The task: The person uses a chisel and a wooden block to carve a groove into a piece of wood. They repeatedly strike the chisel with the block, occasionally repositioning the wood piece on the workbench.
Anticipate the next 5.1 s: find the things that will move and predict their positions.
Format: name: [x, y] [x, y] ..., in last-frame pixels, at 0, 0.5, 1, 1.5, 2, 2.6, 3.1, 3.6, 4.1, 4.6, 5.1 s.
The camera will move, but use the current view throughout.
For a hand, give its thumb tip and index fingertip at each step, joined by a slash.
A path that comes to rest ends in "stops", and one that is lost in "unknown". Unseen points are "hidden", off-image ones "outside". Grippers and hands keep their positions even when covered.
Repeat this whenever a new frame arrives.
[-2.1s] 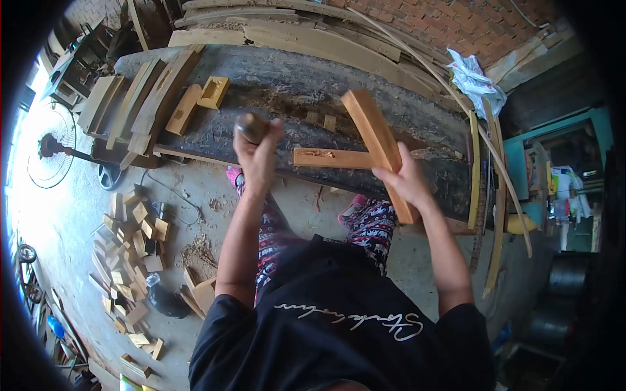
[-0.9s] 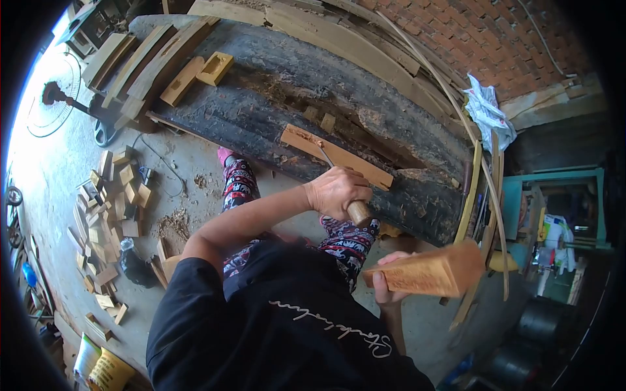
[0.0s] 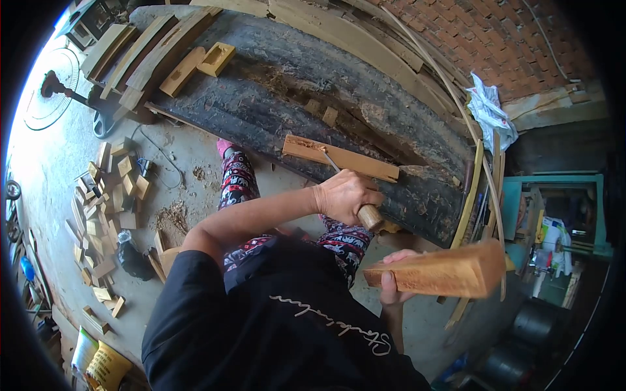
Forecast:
wooden-handled chisel: [356, 195] [353, 185] [345, 174] [363, 171] [301, 121] [364, 186] [356, 181] [354, 194] [353, 192] stops
long wooden striking block: [438, 273] [426, 294] [374, 224] [406, 236] [359, 211] [404, 220] [387, 238] [421, 261] [439, 268] [443, 300] [412, 268]
left hand: [366, 220]/[370, 205] [361, 206]/[365, 196] [363, 200]/[365, 189] [378, 186]/[379, 166] [329, 116]/[312, 116] [368, 201]/[368, 184] [371, 208]/[372, 194] [368, 214]/[370, 202] [366, 210]/[367, 196] stops
right hand: [384, 272]/[416, 252] [366, 268]/[387, 256] [353, 248]/[377, 229] [373, 252]/[400, 237] [344, 231]/[372, 207] [379, 240]/[410, 223] [363, 269]/[392, 245] [377, 272]/[422, 248] [388, 272]/[428, 248] [382, 277]/[414, 253] [361, 260]/[388, 242]

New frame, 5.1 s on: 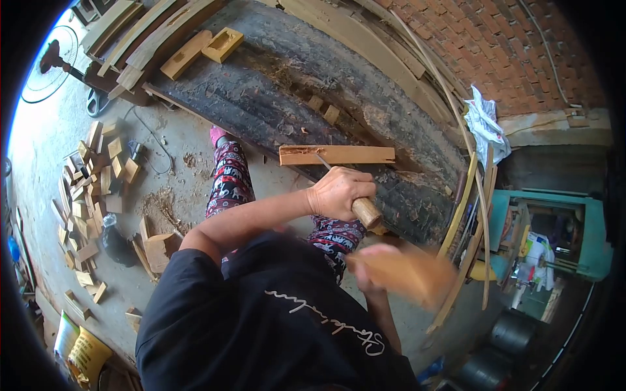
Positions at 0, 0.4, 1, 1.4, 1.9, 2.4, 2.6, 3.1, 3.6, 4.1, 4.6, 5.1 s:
wooden-handled chisel: [350, 194] [340, 194] [263, 111] [297, 108] [352, 183] [363, 170] [360, 168] [357, 166] [354, 167] [354, 166] [340, 186] [355, 161]
long wooden striking block: [405, 274] [377, 243] [375, 196] [358, 225] [391, 220] [393, 239] [399, 238] [451, 247] [450, 246] [411, 237] [389, 224] [408, 232]
long grooved wood workpiece: [337, 154] [337, 154] [337, 154] [337, 154] [337, 154] [337, 154] [337, 154] [337, 154] [337, 154] [337, 154] [324, 157] [323, 157]
left hand: [362, 211]/[363, 199] [348, 210]/[352, 199] [286, 101]/[276, 103] [330, 112]/[317, 107] [367, 209]/[372, 178] [379, 193]/[381, 165] [368, 189]/[374, 165] [366, 176]/[372, 163] [377, 174]/[371, 164] [374, 175]/[370, 165] [361, 198]/[357, 189] [383, 164]/[372, 157]
right hand: [356, 262]/[384, 246] [349, 263]/[370, 246] [366, 205]/[387, 189] [350, 235]/[366, 219] [384, 223]/[391, 213] [384, 246]/[395, 231] [390, 248]/[402, 231] [423, 257]/[460, 234] [422, 258]/[461, 234] [372, 239]/[394, 219] [367, 243]/[386, 224] [385, 246]/[406, 224]

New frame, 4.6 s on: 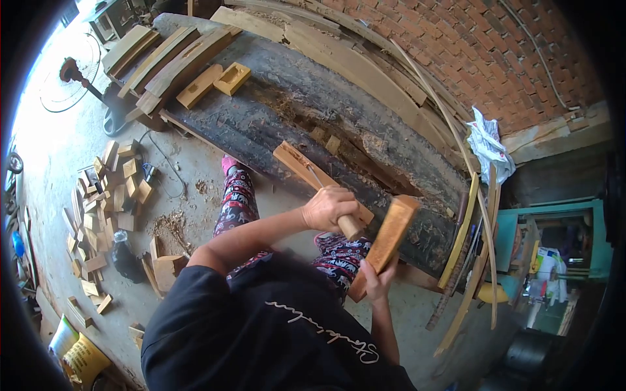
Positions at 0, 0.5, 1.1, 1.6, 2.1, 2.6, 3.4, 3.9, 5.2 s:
wooden-handled chisel: [336, 208] [348, 183] [352, 167] [347, 141] [339, 124] [294, 120] [298, 123] [338, 154] [269, 125]
long wooden striking block: [385, 244] [404, 250] [457, 226] [400, 177] [414, 189] [395, 215] [404, 178] [397, 169] [361, 220]
left hand: [357, 219]/[352, 210] [374, 185]/[364, 179] [366, 168]/[365, 159] [364, 140]/[358, 131] [360, 121]/[349, 118] [318, 112]/[307, 114] [325, 114]/[311, 119] [355, 151]/[346, 142] [284, 103]/[274, 110]
right hand: [364, 262]/[383, 244] [381, 265]/[402, 243] [405, 236]/[429, 209] [397, 193]/[407, 172] [404, 199]/[412, 187] [385, 226]/[396, 213] [388, 205]/[408, 182] [395, 199]/[408, 166] [350, 237]/[372, 222]

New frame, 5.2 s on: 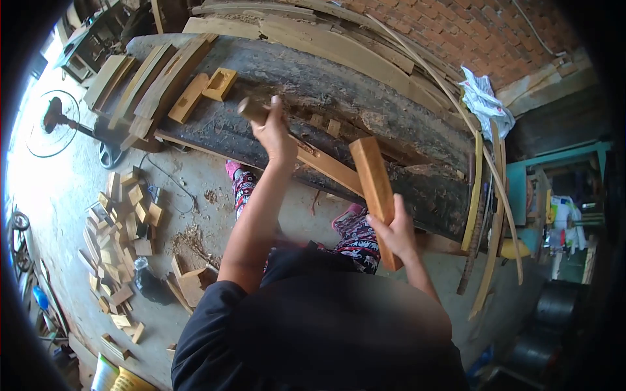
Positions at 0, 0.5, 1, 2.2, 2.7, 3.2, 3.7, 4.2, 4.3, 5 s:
wooden-handled chisel: [268, 122] [353, 172] [354, 180] [368, 177] [321, 137] [277, 128] hidden hidden hidden [264, 159]
long wooden striking block: [378, 197] [387, 218] [418, 215] [420, 216] [422, 209] [408, 183] [292, 127] [281, 149] [252, 116] [289, 128]
left hand: [278, 97]/[270, 106] [373, 175]/[360, 168] [368, 190]/[366, 176] [380, 183]/[380, 170] [345, 129]/[329, 129] [303, 114]/[290, 124] [300, 120]/[290, 116] [289, 129]/[277, 119] [291, 135]/[283, 125] [293, 145]/[282, 140]
right hand: [370, 216]/[388, 197] [373, 235]/[389, 221] [402, 233]/[419, 218] [402, 239]/[420, 215] [405, 240]/[423, 210] [391, 223]/[412, 188] [356, 186]/[357, 132] [331, 184]/[320, 136] [326, 181]/[322, 121] [328, 190]/[336, 133]

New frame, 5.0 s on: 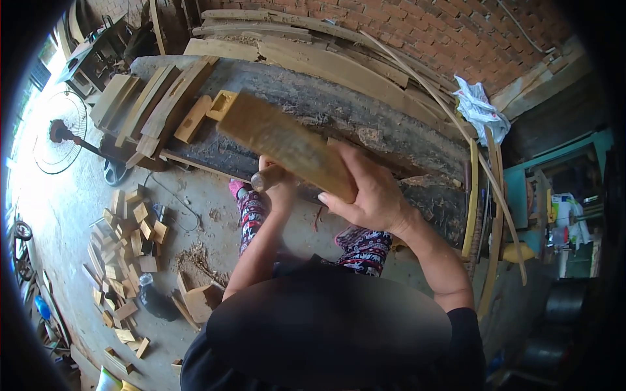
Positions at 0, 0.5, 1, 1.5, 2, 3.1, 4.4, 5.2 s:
wooden-handled chisel: [266, 177] [271, 185] [274, 158] [341, 169] [348, 163] [336, 164] [313, 134] [318, 138]
long wooden striking block: [288, 147] [355, 189] [354, 198] [385, 207] [419, 213] [411, 211] [412, 82] [350, 122]
left hand: [293, 163]/[283, 158] [289, 167]/[278, 172] [296, 145]/[287, 152] [360, 173]/[350, 162] [362, 168]/[354, 157] [351, 167]/[345, 155] [322, 128]/[312, 123] [328, 130]/[319, 125]
right hand: [325, 202]/[330, 150] [356, 212]/[372, 182] [354, 219]/[371, 193] [374, 226]/[390, 206] [385, 239]/[406, 211] [391, 241]/[406, 213] [380, 136]/[381, 112] [360, 145]/[362, 113]

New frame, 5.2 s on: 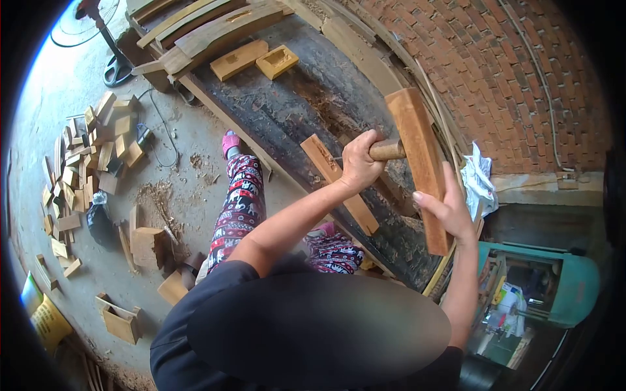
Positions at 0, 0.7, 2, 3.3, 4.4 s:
wooden-handled chisel: [370, 152] [374, 142] [379, 152] [321, 114] [382, 146]
long wooden striking block: [423, 164] [373, 211] [410, 214] [363, 225] [443, 185]
left hand: [383, 151]/[379, 142] [397, 148]/[390, 136] [394, 149]/[391, 141] [349, 105]/[337, 116] [394, 146]/[393, 138]
right hand: [423, 191]/[433, 162] [361, 234]/[380, 224] [400, 227]/[414, 215] [351, 237]/[368, 228] [439, 207]/[449, 188]

